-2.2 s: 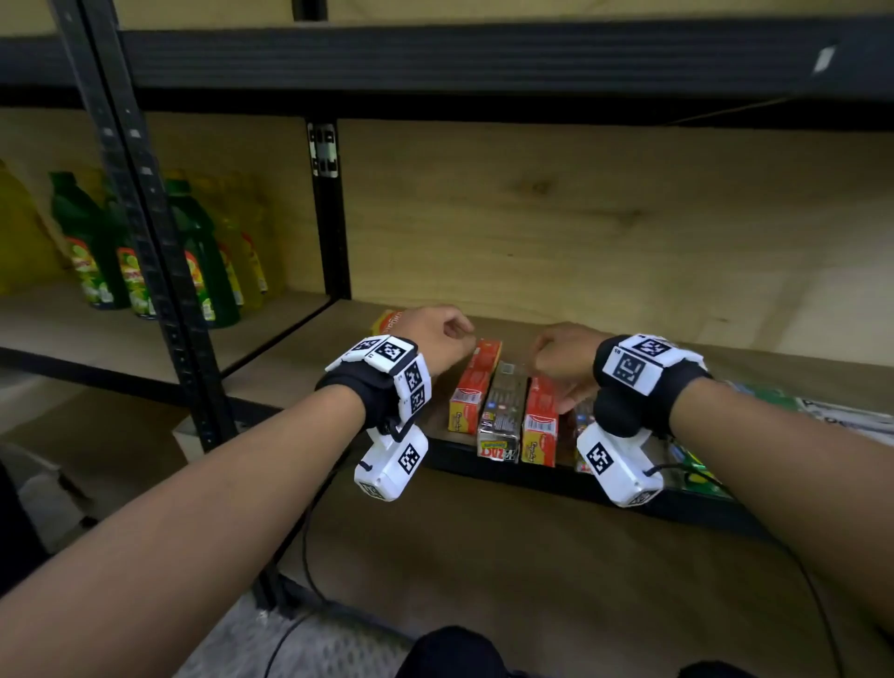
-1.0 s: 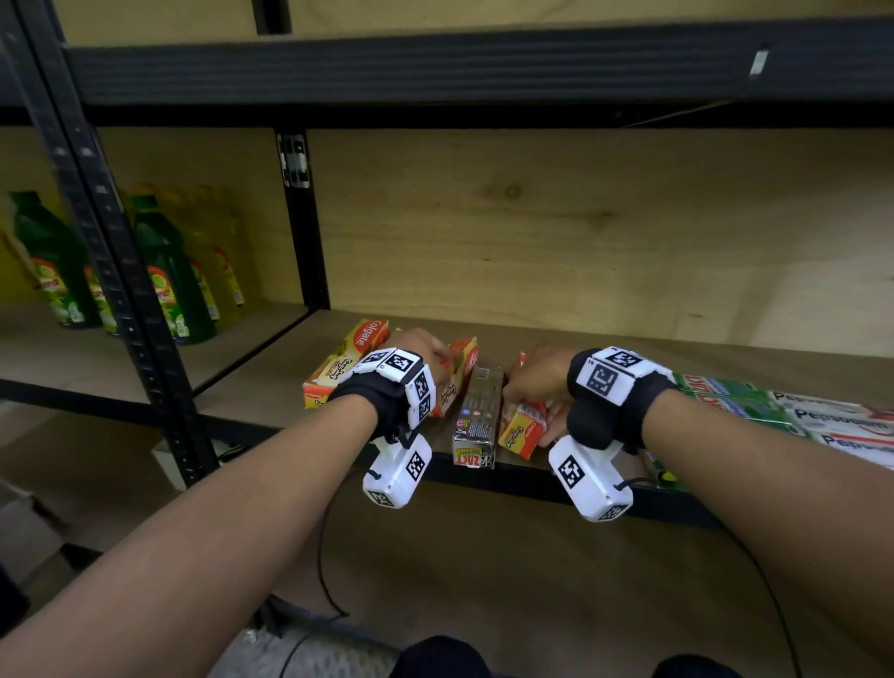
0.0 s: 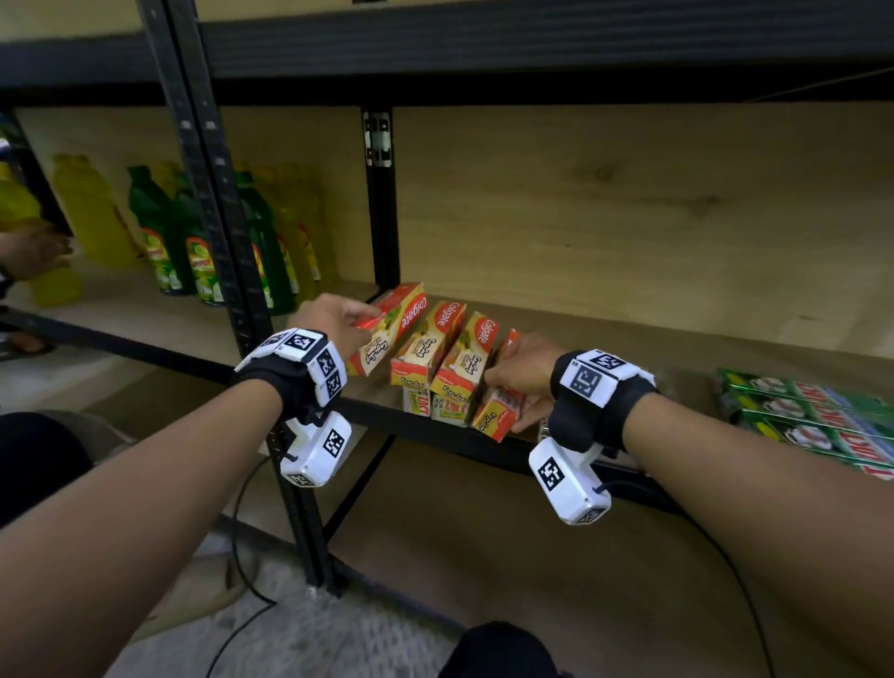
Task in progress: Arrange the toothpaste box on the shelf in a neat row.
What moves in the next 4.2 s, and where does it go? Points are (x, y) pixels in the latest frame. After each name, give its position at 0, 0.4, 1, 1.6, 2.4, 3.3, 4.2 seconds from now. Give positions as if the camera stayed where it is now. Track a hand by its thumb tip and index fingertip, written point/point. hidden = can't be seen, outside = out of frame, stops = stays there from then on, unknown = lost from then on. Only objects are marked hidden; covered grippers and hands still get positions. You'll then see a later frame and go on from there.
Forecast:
red and yellow Colgate toothpaste box: (388, 327) (377, 380) stops
red and yellow Colgate toothpaste box: (500, 396) (486, 395) (480, 390) (498, 371) (524, 344) stops
black and silver Zact toothpaste box: (580, 415) (580, 415) (580, 415) (580, 415) (584, 442) (615, 447) (617, 446)
black and silver Zact toothpaste box: (654, 432) (654, 432) (654, 432) (654, 432) (625, 413) (628, 397) (627, 393)
left hand: (374, 329)/(382, 308) (386, 351)/(396, 344) (414, 316)/(413, 326) (555, 368)/(568, 365) (583, 398)/(574, 399) (569, 444)/(573, 406) (566, 444)/(579, 410)
right hand: (485, 381)/(489, 375) (484, 380)/(472, 347) (482, 378)/(459, 343) (633, 371)/(607, 358) (644, 412)/(622, 399) (642, 412)/(619, 366) (667, 383)/(631, 364)

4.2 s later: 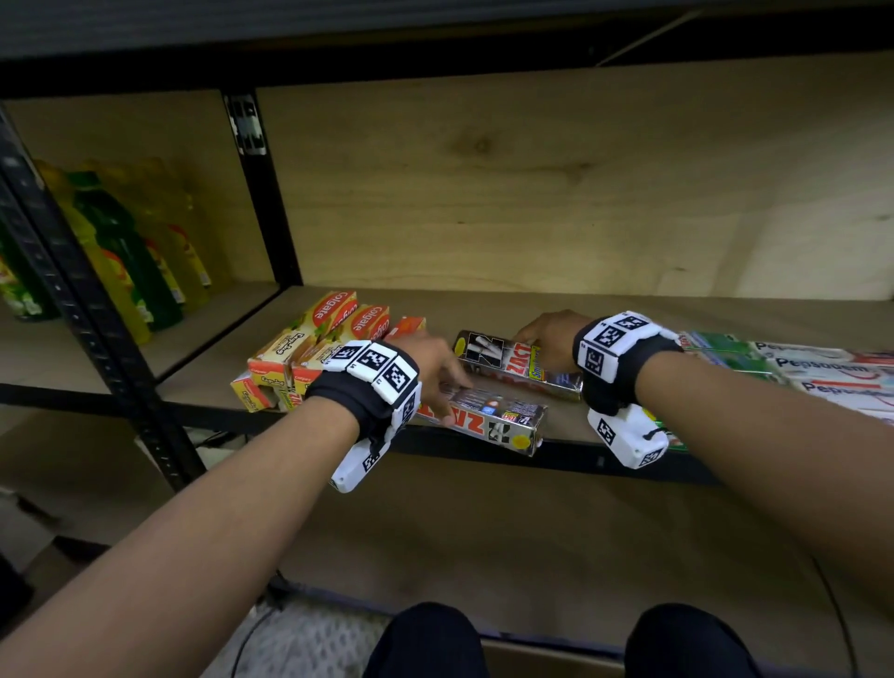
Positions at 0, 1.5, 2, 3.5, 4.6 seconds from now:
black and silver Zact toothpaste box: (485, 418) (516, 404) (523, 390) (541, 363) (539, 365)
black and silver Zact toothpaste box: (515, 362) (520, 357) (520, 357) (539, 336) (531, 334)
left hand: (455, 422)/(470, 386) (459, 373)/(472, 364) (462, 402)/(478, 358) (490, 365)/(496, 333) (458, 358)/(453, 336)
right hand: (547, 348)/(517, 334) (568, 402)/(553, 384) (582, 428)/(556, 373) (599, 370)/(575, 338) (576, 343)/(563, 348)

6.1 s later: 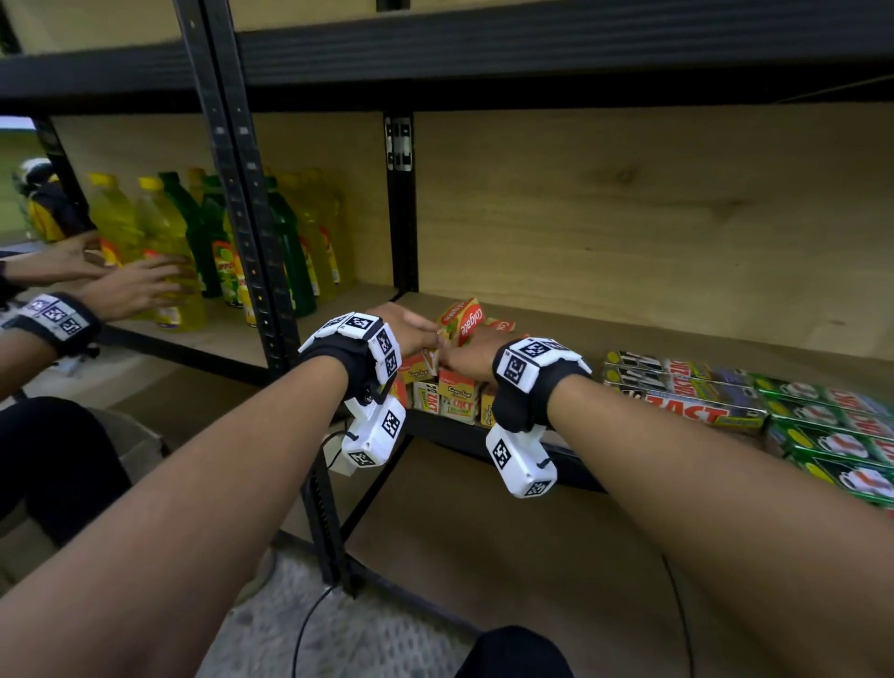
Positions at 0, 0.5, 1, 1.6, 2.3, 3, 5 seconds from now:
red and yellow Colgate toothpaste box: (447, 335) (446, 338) (500, 340) (534, 354) (533, 355) (560, 373) (559, 366)
red and yellow Colgate toothpaste box: (468, 366) (477, 365) (550, 354) (577, 397) (574, 403) (571, 420) (571, 420)
black and silver Zact toothpaste box: (426, 397) (426, 397) (426, 397) hidden hidden hidden (420, 377)
left hand: (448, 340)/(445, 331) (447, 336)/(445, 324) (499, 337)/(497, 325) (544, 356)/(534, 346) (539, 365)/(512, 345) (565, 359)/(549, 364) (406, 379)/(412, 359)
right hand: (425, 347)/(461, 356) (458, 345)/(471, 351) (537, 350)/(537, 342) (558, 392)/(564, 389) (557, 412)/(571, 399) (599, 381)/(594, 376) unknown

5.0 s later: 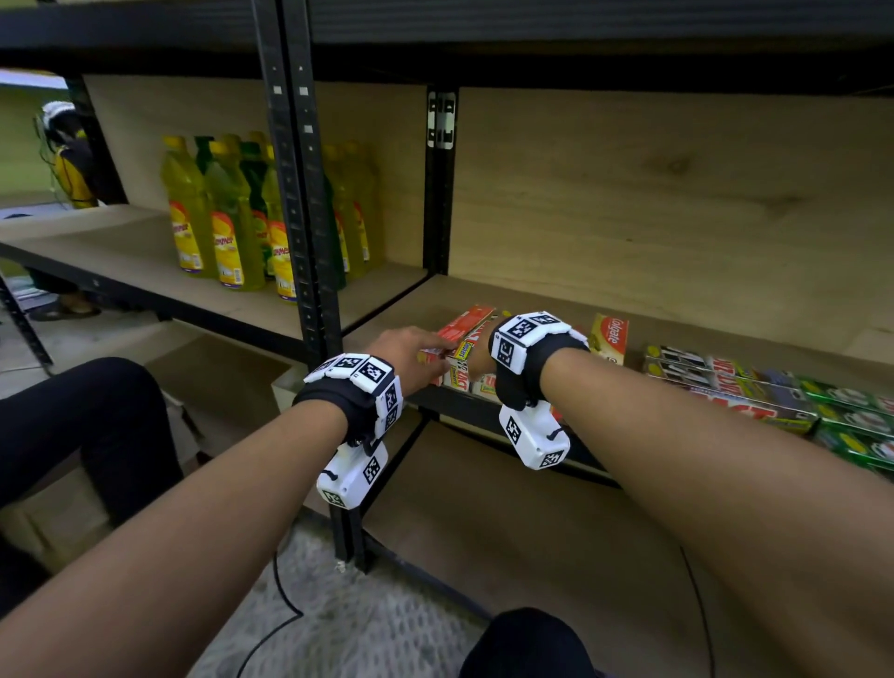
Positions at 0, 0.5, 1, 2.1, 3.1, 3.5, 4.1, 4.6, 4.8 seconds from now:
black and silver Zact toothpaste box: (462, 358) (469, 350) (484, 341) (554, 288) (698, 262) (776, 308) (802, 400) (765, 439) (748, 448)
black and silver Zact toothpaste box: hidden (492, 378) (538, 313) (733, 340) (761, 432) (799, 426) stops
left hand: (447, 359)/(453, 339) (451, 360)/(450, 342) (486, 355)/(461, 330) (550, 305)/(534, 302) (680, 287)/(653, 279) (730, 334)/(713, 318) (751, 380)/(706, 288) (706, 440)/(707, 384) (675, 447)/(686, 394)

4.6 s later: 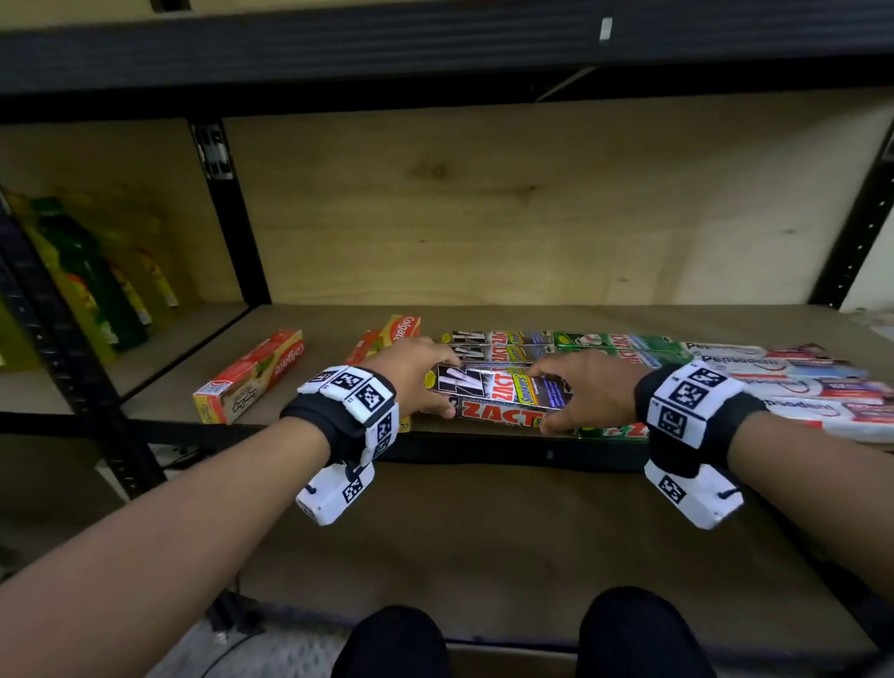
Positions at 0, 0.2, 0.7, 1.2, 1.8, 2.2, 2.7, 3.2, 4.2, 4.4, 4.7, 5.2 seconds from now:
black and silver Zact toothpaste box: (497, 396) (493, 406) (497, 414) (503, 414) (514, 414) (514, 410) (515, 410) (517, 410) (511, 405) (512, 402) (509, 404) (492, 414)
left hand: (456, 409)/(460, 360) (443, 421)/(454, 372) (447, 427)/(452, 388) (436, 420)/(457, 376) (470, 430)/(479, 376) (472, 421)/(484, 375) (475, 426)/(486, 378) (472, 424)/(482, 378) (473, 424)/(482, 372) (472, 424)/(485, 372) (473, 421)/(477, 371) (369, 336)/(366, 330)
right hand: (537, 428)/(526, 374) (541, 431)/(530, 383) (552, 427)/(522, 377) (555, 432)/(529, 386) (621, 437)/(591, 371) (624, 434)/(587, 373) (633, 434)/(587, 373) (691, 437)/(606, 375) (529, 337)/(504, 330) (516, 357)/(485, 340) (517, 348)/(495, 345) (431, 322)/(440, 324)

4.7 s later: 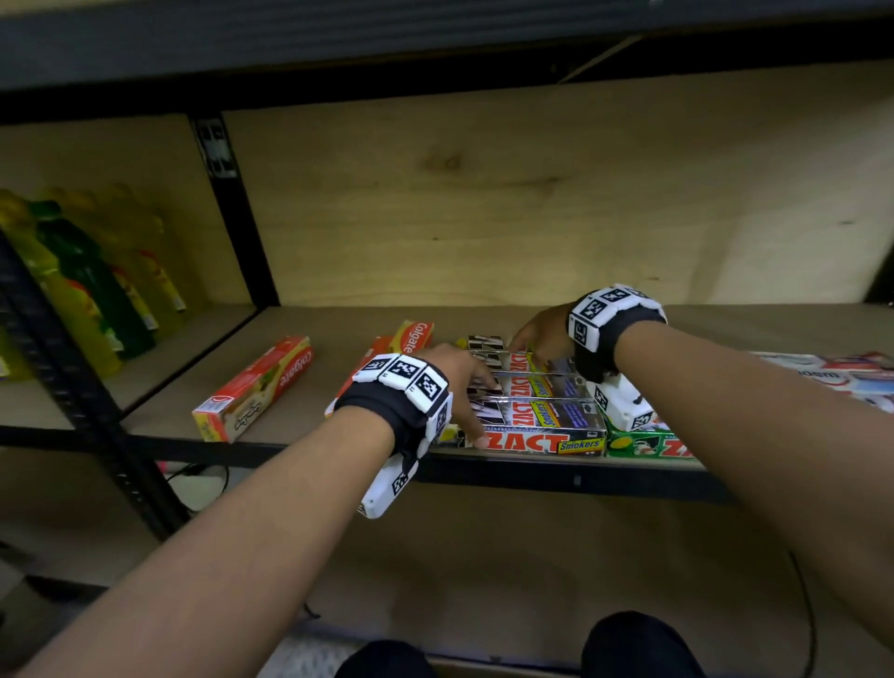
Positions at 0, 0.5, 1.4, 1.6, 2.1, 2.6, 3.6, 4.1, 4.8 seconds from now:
red and yellow Colgate toothpaste box: (360, 370) (360, 370) (352, 392) (348, 391) (299, 367) (224, 383) (245, 357) (229, 348) (229, 348)
red and yellow Colgate toothpaste box: (407, 343) (407, 343) (407, 387) (411, 387) (401, 387) (316, 416) (279, 420) (278, 426) (327, 444)
red and yellow Colgate toothpaste box: hidden (406, 429) (406, 429) (406, 429) (406, 429) (406, 420) (405, 403) (403, 406) (362, 396)
black and silver Zact toothpaste box: (532, 431) (512, 444) (512, 444) (512, 444) (512, 444) hidden hidden hidden hidden
left hand: (491, 445)/(494, 385) (376, 351)/(374, 342) (377, 395)/(340, 408) (372, 397)/(334, 408) (311, 373)/(290, 376) (228, 372)/(200, 380) (263, 373)/(274, 342) (247, 412)/(306, 397) (303, 466)/(336, 410)
right hand: (539, 359)/(514, 354) (445, 333)/(454, 335) (389, 373)/(395, 373) (391, 371)/(392, 368) (375, 365)/(382, 357) (285, 394)/(294, 386) (387, 372)/(404, 364) (373, 413)/(395, 400) (370, 413)/(358, 387)

